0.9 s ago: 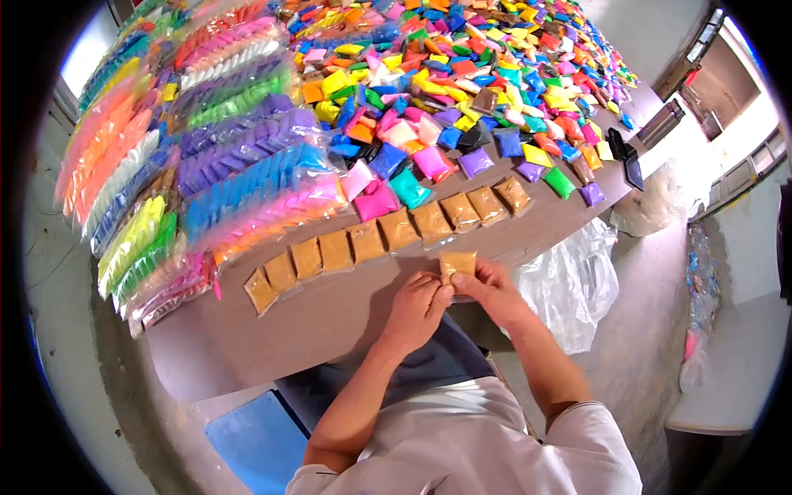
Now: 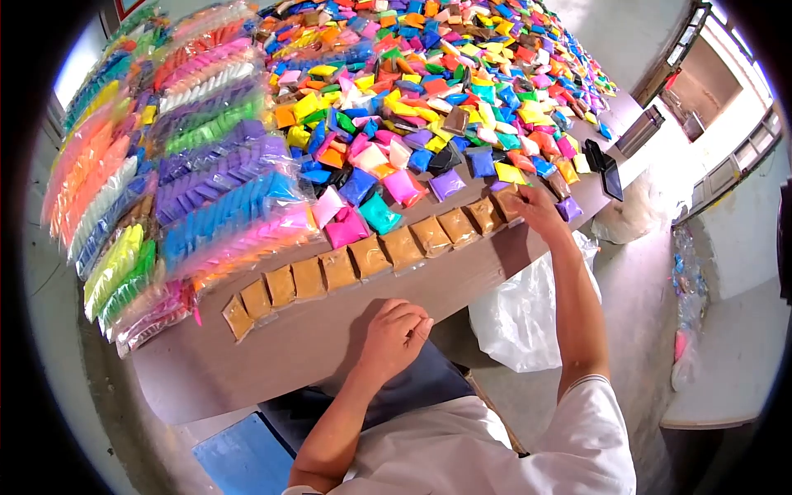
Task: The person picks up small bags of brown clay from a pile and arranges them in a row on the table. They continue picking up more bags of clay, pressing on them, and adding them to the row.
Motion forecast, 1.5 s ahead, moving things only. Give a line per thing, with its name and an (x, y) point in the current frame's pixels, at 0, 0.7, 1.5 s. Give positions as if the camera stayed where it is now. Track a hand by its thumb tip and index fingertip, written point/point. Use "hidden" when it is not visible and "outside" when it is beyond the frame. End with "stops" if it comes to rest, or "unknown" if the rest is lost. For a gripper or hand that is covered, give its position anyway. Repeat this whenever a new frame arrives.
small bag of brown clay: (510, 202) (506, 205) (482, 213)
right hand: (507, 201)/(514, 207) (503, 209)/(512, 199) (463, 220)/(472, 212)

